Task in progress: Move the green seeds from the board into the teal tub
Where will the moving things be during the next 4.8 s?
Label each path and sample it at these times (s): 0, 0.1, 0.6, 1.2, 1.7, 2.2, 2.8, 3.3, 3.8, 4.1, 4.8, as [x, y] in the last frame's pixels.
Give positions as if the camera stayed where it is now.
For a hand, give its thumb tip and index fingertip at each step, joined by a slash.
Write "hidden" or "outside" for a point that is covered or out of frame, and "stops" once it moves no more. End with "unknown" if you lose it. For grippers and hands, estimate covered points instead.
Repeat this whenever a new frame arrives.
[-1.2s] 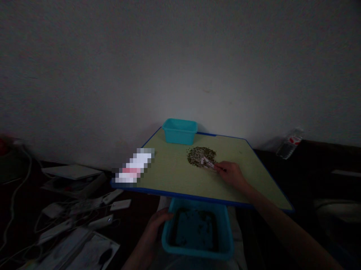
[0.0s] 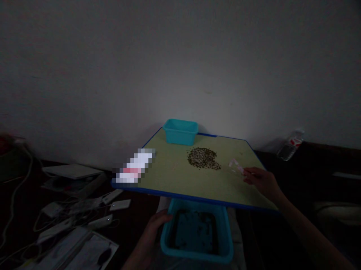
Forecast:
clear plastic triangle ruler: [236, 167] [239, 170] [227, 181] [209, 176] [202, 176] [200, 174] [188, 171] [182, 166] [201, 159] [210, 155] [207, 160]
right hand: [247, 173]/[243, 172] [252, 177]/[247, 175] [244, 182]/[237, 183] [222, 175]/[216, 175] [215, 175]/[210, 175] [213, 173]/[208, 173] [200, 168]/[195, 169] [193, 165]/[189, 165] [207, 157]/[202, 156] [222, 156]/[219, 155] [219, 163]/[216, 162]

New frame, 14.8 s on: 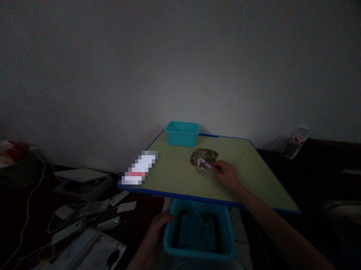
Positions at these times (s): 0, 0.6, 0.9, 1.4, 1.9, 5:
clear plastic triangle ruler: [204, 164] [200, 169] [202, 168] [224, 179] [211, 189] [229, 160]
right hand: [216, 169]/[213, 168] [212, 174]/[210, 173] [215, 173]/[213, 173] [238, 186]/[236, 186] [226, 194]/[223, 195] [240, 165]/[238, 165]

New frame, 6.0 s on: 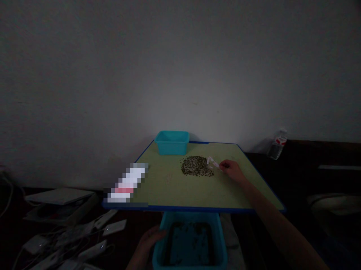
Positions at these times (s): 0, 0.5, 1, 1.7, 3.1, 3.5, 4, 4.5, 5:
clear plastic triangle ruler: [212, 164] [209, 168] [209, 168] [208, 169] stops
right hand: [221, 167]/[220, 167] [218, 170]/[217, 171] [218, 171]/[217, 171] [218, 171]/[217, 172] stops

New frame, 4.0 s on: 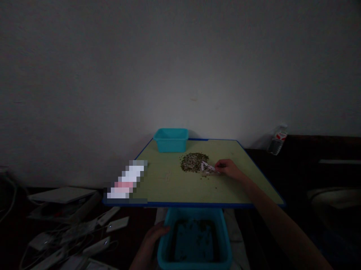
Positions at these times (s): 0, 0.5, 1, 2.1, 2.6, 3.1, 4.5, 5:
clear plastic triangle ruler: [208, 168] [208, 167] [207, 168] [220, 171] [215, 179] [206, 190] [195, 191] [215, 173]
left hand: [171, 226]/[174, 221] [171, 226]/[176, 220] [171, 226]/[176, 222] [172, 226]/[177, 222] [175, 225]/[181, 220] [176, 223]/[181, 219] [170, 223]/[176, 218] [170, 224]/[174, 219]
right hand: [217, 169]/[216, 170] [217, 169]/[216, 170] [216, 170]/[216, 170] [231, 174]/[230, 175] [227, 182]/[226, 183] [220, 194]/[217, 196] [209, 194]/[207, 196] [227, 179]/[225, 179]

